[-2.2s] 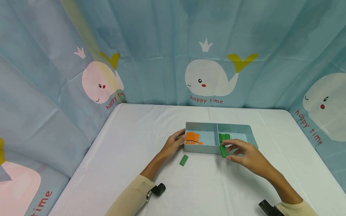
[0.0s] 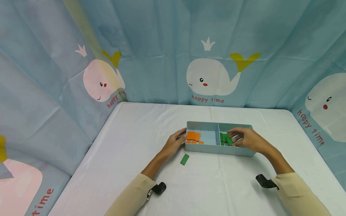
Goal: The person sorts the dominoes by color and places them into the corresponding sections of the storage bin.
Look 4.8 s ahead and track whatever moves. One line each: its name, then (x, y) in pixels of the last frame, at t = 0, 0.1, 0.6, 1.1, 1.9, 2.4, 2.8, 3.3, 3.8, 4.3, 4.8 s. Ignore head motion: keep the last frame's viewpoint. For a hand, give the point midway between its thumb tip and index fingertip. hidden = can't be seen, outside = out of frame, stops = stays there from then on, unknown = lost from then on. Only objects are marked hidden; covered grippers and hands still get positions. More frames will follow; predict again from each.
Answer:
green domino: (184, 159) (184, 159) (184, 159) (184, 159) (184, 159) (184, 159) (184, 159) (184, 159) (184, 159) (182, 161) (181, 167)
right hand: (228, 140) (228, 140) (227, 140) (227, 137) (221, 143) (211, 150) (201, 157) (192, 162) (186, 162) (182, 163) (178, 167)

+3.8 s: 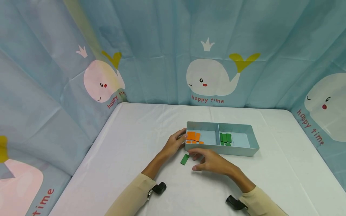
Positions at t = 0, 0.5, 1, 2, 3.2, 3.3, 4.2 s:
green domino: (184, 160) (182, 161) (181, 166) (184, 168) (210, 157) (213, 155) (233, 140)
right hand: (186, 162) (182, 163) (178, 167) (180, 168) (207, 157) (210, 155) (230, 140)

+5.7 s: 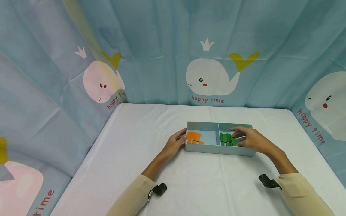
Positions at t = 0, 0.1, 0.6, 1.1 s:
right hand: (231, 139) (231, 139) (231, 138) (249, 126)

